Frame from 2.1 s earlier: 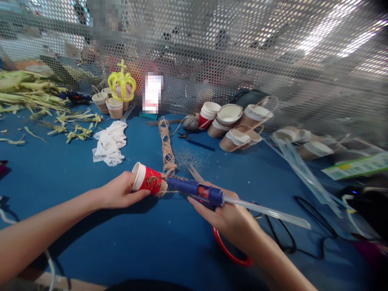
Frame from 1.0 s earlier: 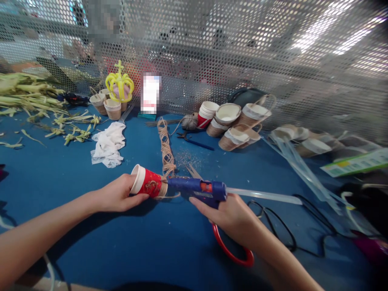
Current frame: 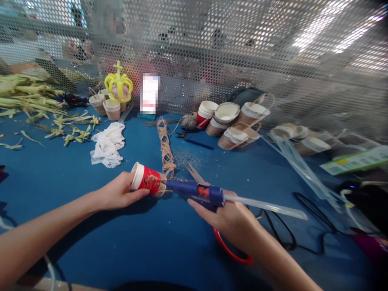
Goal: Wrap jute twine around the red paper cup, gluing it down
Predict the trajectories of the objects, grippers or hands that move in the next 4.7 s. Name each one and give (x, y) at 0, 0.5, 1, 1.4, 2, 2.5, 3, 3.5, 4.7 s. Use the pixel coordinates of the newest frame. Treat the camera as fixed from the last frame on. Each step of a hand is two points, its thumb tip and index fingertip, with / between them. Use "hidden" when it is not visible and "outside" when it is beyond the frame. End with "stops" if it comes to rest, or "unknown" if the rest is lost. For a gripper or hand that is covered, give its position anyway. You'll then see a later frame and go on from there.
red paper cup: (148, 179) (148, 179) (148, 177) (148, 179) (147, 176) (144, 174) (152, 189) (153, 196) (152, 198)
blue hot glue gun: (199, 192) (197, 192) (198, 192) (198, 191) (215, 158) (217, 164) stops
left hand: (149, 191)/(154, 188) (150, 189)/(154, 184) (151, 186)/(155, 182) (150, 190)/(154, 185) (148, 186)/(146, 186) (147, 184)/(152, 178) (151, 201)/(155, 201) (152, 208)/(149, 211) (149, 212)/(148, 213)

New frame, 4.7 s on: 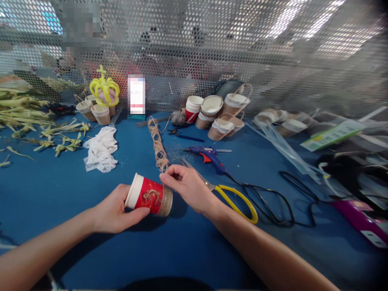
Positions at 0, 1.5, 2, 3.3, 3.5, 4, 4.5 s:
red paper cup: (150, 196) (141, 177) (144, 180) (147, 188) (152, 198) (152, 207) (153, 227)
bundle of jute twine: (158, 144) (158, 144) (158, 144) (158, 144) (158, 144) (158, 144) (152, 132)
left hand: (148, 209)/(147, 210) (146, 178)/(149, 173) (148, 186)/(151, 178) (151, 189)/(152, 187) (155, 199)/(154, 200) (158, 196)/(150, 208) (159, 219)/(148, 234)
right hand: (159, 175)/(166, 183) (156, 184)/(157, 182) (158, 186)/(162, 186) (172, 178)/(157, 174) (167, 179)/(158, 182) (142, 176)/(134, 180) (150, 119)/(150, 117)

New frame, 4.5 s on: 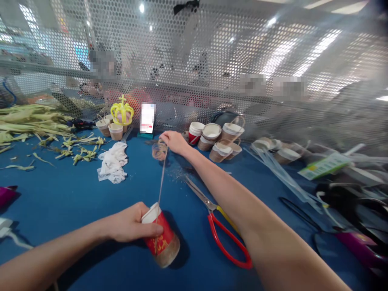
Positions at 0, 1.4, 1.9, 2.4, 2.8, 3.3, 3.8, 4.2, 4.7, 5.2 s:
red paper cup: (161, 235) (157, 218) (153, 198) (152, 199) (150, 196) stops
blue hot glue gun: (209, 173) (209, 173) (209, 173) (200, 184) (192, 194) (187, 205) (186, 208) (183, 213) (186, 209) (188, 208)
bundle of jute twine: (160, 150) (159, 138) stops
left hand: (167, 227)/(155, 243) (160, 208)/(158, 222) (156, 191)/(156, 201) (155, 192)/(153, 202) (152, 189)/(151, 199) (151, 187)/(155, 195) (152, 187)/(155, 196) (152, 186)/(150, 198) (151, 188)/(153, 198) (153, 189)/(158, 198)

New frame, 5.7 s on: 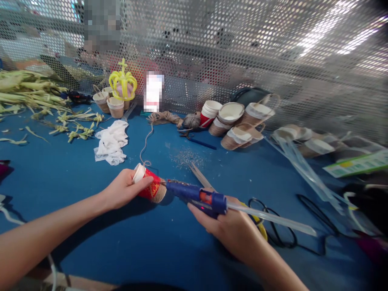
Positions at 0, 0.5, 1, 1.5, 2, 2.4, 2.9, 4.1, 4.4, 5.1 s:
blue hot glue gun: (199, 196) (201, 195) (202, 197) (194, 208) (200, 201) (202, 191) (201, 188) (202, 188) (204, 192) (202, 203)
left hand: (154, 179)/(158, 188) (152, 182)/(153, 193) (154, 180)/(154, 192) (153, 176)/(152, 189) (154, 180)/(156, 190) (152, 183)/(138, 195) (151, 185)/(135, 194) (151, 185)/(135, 194) (152, 184)/(143, 197) (153, 181)/(153, 193)
right hand: (194, 202)/(191, 208) (202, 205)/(191, 207) (203, 204)/(192, 207) (190, 214)/(191, 217) (193, 206)/(195, 215) (195, 199)/(196, 204) (191, 198)/(200, 207) (191, 199)/(201, 208) (192, 203)/(200, 206) (198, 217)/(190, 216)

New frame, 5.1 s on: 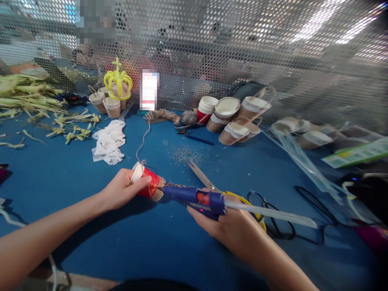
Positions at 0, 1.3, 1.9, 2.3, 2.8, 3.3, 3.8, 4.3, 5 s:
blue hot glue gun: (198, 197) (197, 189) (204, 169) (209, 146) (212, 153) stops
left hand: (151, 179)/(151, 190) (151, 180)/(150, 190) (151, 181)/(141, 193) (149, 179)/(135, 190) (151, 185)/(139, 198) (155, 185)/(144, 196) (155, 184)/(154, 184) (154, 187)/(152, 189) (152, 191)/(149, 195)
right hand: (196, 212)/(188, 211) (190, 197)/(198, 207) (195, 179)/(203, 184) (207, 149)/(209, 159) (159, 164)/(161, 173) (151, 164)/(150, 169) (168, 156)/(167, 162) (167, 155)/(167, 161) (163, 161)/(163, 167)

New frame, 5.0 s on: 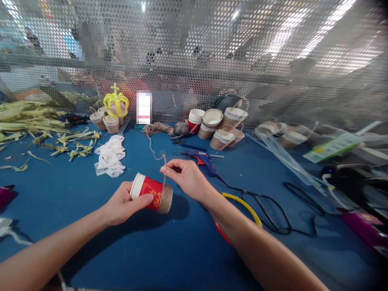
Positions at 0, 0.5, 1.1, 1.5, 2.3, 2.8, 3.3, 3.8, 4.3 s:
red paper cup: (152, 193) (151, 194) (146, 182) (145, 180) (147, 180) (152, 190) (154, 203) (150, 193) (147, 188)
blue hot glue gun: (201, 158) (201, 158) (201, 158) (201, 158) (201, 158) (201, 158) (201, 158) (200, 158) (200, 166)
left hand: (154, 196)/(151, 201) (152, 199)/(146, 206) (147, 177)/(150, 177) (147, 175)/(149, 171) (151, 188)/(154, 182) (154, 187)/(157, 188) (160, 195)/(147, 209) (154, 189)/(150, 201) (151, 184)/(145, 196)
right hand: (161, 169)/(162, 174) (160, 173)/(160, 179) (168, 161)/(167, 168) (159, 180)/(157, 179) (165, 177)/(168, 180) (172, 182)/(171, 185) (163, 190)/(148, 191) (201, 162)/(202, 160) (193, 177)/(198, 185)

